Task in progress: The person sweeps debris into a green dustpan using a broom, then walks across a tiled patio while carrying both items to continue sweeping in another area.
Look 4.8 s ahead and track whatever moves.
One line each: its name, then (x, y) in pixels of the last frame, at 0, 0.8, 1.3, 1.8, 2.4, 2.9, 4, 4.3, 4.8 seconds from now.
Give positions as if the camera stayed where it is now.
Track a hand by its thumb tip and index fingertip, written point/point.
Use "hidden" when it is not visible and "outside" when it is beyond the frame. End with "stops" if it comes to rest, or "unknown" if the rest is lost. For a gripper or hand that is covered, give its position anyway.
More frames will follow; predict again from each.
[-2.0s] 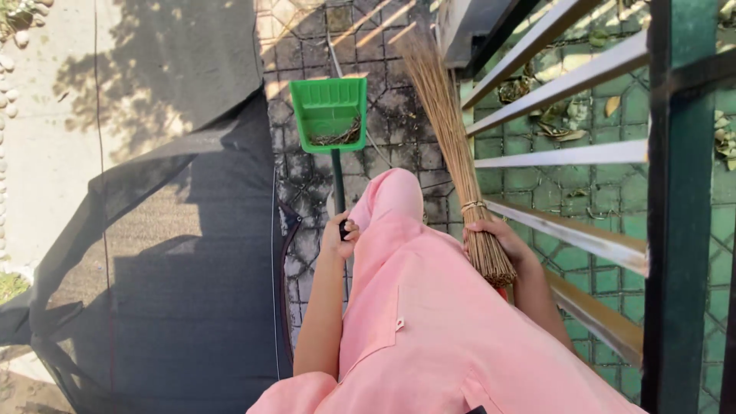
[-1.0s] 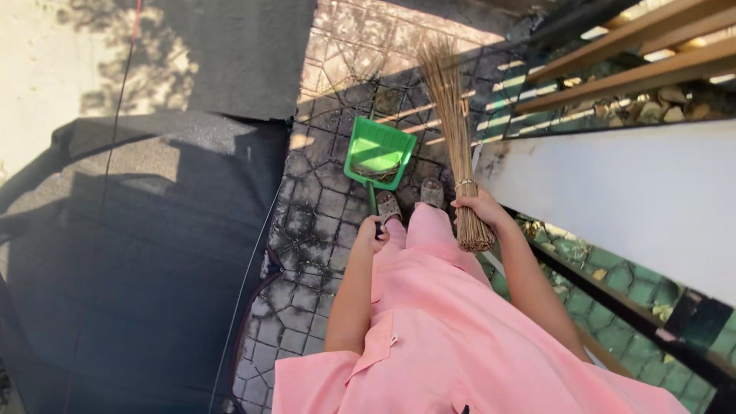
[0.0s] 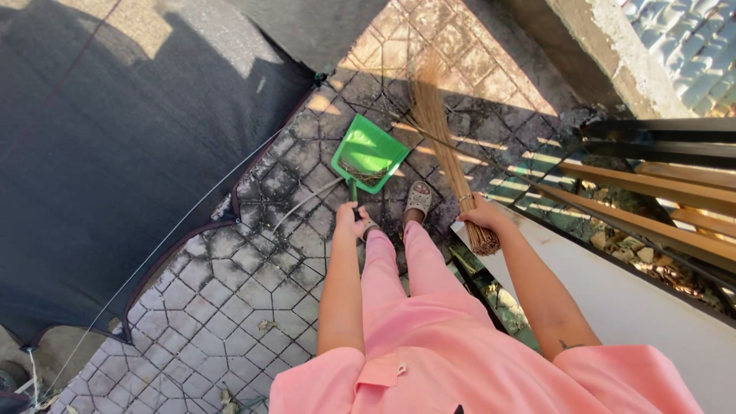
green dustpan with black handle: (368, 155) (367, 151) (373, 152) (370, 151) (379, 156) (372, 150) (348, 158) (346, 159) (339, 162)
brown stick broom: (449, 161) (425, 173) (503, 179) (465, 236) (464, 229) (471, 130) (420, 198) (460, 185) (424, 196)
clump of dry twigs and debris: (363, 173) (362, 166) (363, 166) (364, 166) (374, 170) (364, 165) (346, 174) (344, 177) (340, 177)
left hand: (355, 199)/(356, 202) (354, 188)/(354, 190) (349, 194)/(348, 197) (352, 189)/(350, 190) (373, 192)/(371, 193) (352, 191)/(351, 193) (331, 196)/(330, 200) (329, 211)/(329, 214) (330, 205)/(330, 208)
right hand: (456, 219)/(476, 190) (441, 234)/(451, 198) (500, 240)/(520, 211) (499, 317)/(503, 276) (491, 295)/(495, 257) (460, 190)/(480, 160) (465, 255)/(456, 213) (513, 257)/(509, 207) (472, 254)/(461, 210)

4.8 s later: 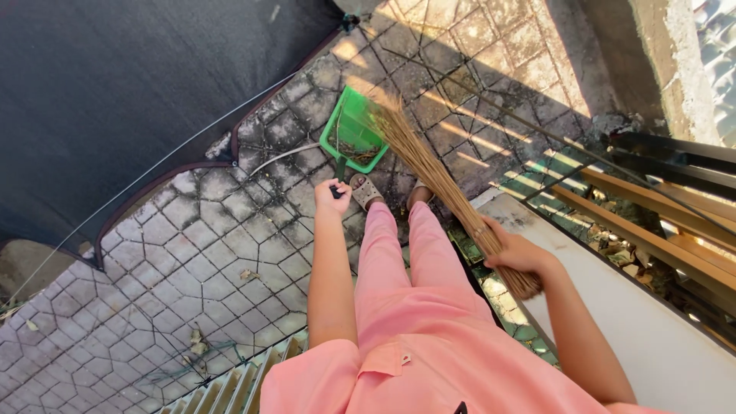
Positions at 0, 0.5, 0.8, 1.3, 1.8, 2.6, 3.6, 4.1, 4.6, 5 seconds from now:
green dustpan with black handle: (354, 132) (351, 136) (347, 135) (353, 133) (352, 129) (350, 132) (358, 132) (358, 134) (350, 142) (333, 155)
brown stick broom: (446, 193) (414, 120) (440, 201) (417, 136) (423, 130) (425, 190) (477, 174) (461, 239) (410, 235) (443, 213)
clump of dry twigs and debris: (352, 149) (349, 157) (344, 154) (349, 153) (346, 148) (348, 149) (349, 150) (349, 150) (341, 156) (324, 173)
left hand: (335, 178)/(335, 181) (328, 185)/(328, 189) (329, 186)/(328, 190) (337, 186)/(337, 190) (333, 178)/(333, 182) (337, 183)/(337, 186) (336, 184)/(335, 186) (321, 194)/(321, 197) (334, 191)/(331, 193) (303, 240)/(307, 242)
right hand: (487, 266)/(483, 216) (441, 196)/(448, 152) (497, 279)/(487, 222) (442, 208)/(449, 163) (448, 202)/(452, 155) (450, 255)/(454, 212) (492, 262)/(508, 210) (491, 329)/(492, 281) (430, 311)/(431, 268) (480, 309)/(483, 248)

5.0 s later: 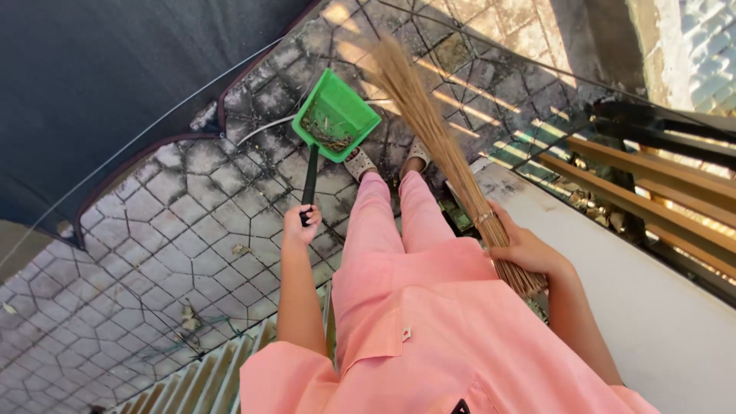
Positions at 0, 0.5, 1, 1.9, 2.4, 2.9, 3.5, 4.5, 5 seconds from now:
green dustpan with black handle: (335, 117) (288, 155) (279, 156) (280, 172) (269, 205) (233, 248) (261, 211) (292, 174) (284, 171)
brown stick broom: (452, 167) (374, 148) (337, 98) (325, 155) (348, 188) (286, 153) (296, 141) (330, 147) (349, 155)
clump of dry twigs and debris: (325, 136) (289, 171) (282, 173) (290, 185) (282, 214) (249, 258) (270, 224) (302, 187) (295, 187)
left hand: (307, 204)/(310, 206) (297, 204)/(298, 206) (293, 207)/(294, 208) (305, 216)/(307, 218) (325, 256)/(329, 256) (314, 297)/(317, 295) (311, 244)/(312, 246) (330, 197)/(330, 200) (325, 205)/(327, 208)
right hand: (489, 255)/(490, 200) (430, 198)/(414, 158) (391, 153)/(382, 110) (383, 177)/(356, 149) (446, 203)/(400, 167) (345, 173)/(332, 145) (350, 174)/(338, 135) (402, 159)/(368, 130) (442, 142)/(392, 123)

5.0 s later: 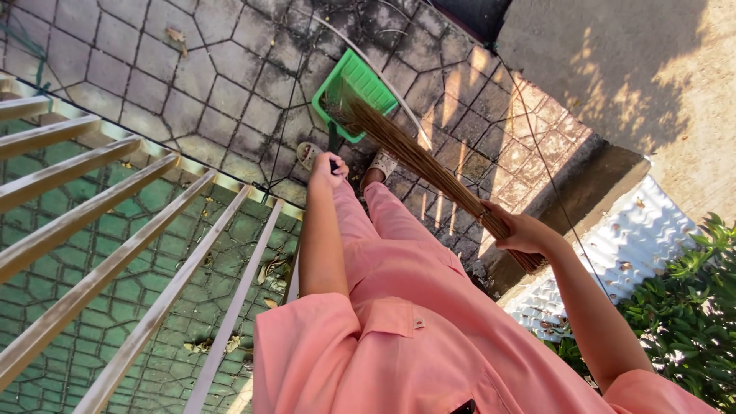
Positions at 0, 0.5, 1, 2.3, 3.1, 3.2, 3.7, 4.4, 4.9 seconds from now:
green dustpan with black handle: (351, 98) (346, 96) (338, 92) (329, 95) (336, 91) (334, 95) (350, 102) (289, 84) (182, 92)
brown stick broom: (434, 173) (450, 139) (429, 123) (423, 97) (417, 132) (406, 156) (449, 173) (440, 170) (297, 114)
long thin pale stick: (381, 76) (381, 76) (381, 76) (341, 96) (335, 89) (340, 91) (343, 115) (312, 116) (218, 110)
clump of dry twigs and debris: (339, 115) (336, 112) (328, 108) (322, 114) (329, 109) (333, 111) (350, 125) (304, 114) (202, 113)
left hand: (338, 156)/(335, 158) (337, 143)/(334, 146) (340, 138)/(337, 142) (329, 152)/(327, 156) (342, 154)/(341, 156) (344, 157)/(344, 159) (373, 175)/(370, 178) (344, 162)/(341, 170) (258, 152)/(258, 158)
right hand: (497, 248)/(484, 200) (460, 223)/(474, 178) (434, 203)/(452, 161) (427, 183)/(443, 139) (438, 201)/(447, 161) (437, 219)/(440, 177) (500, 251)/(488, 189) (530, 267)/(508, 189) (405, 181)/(359, 111)

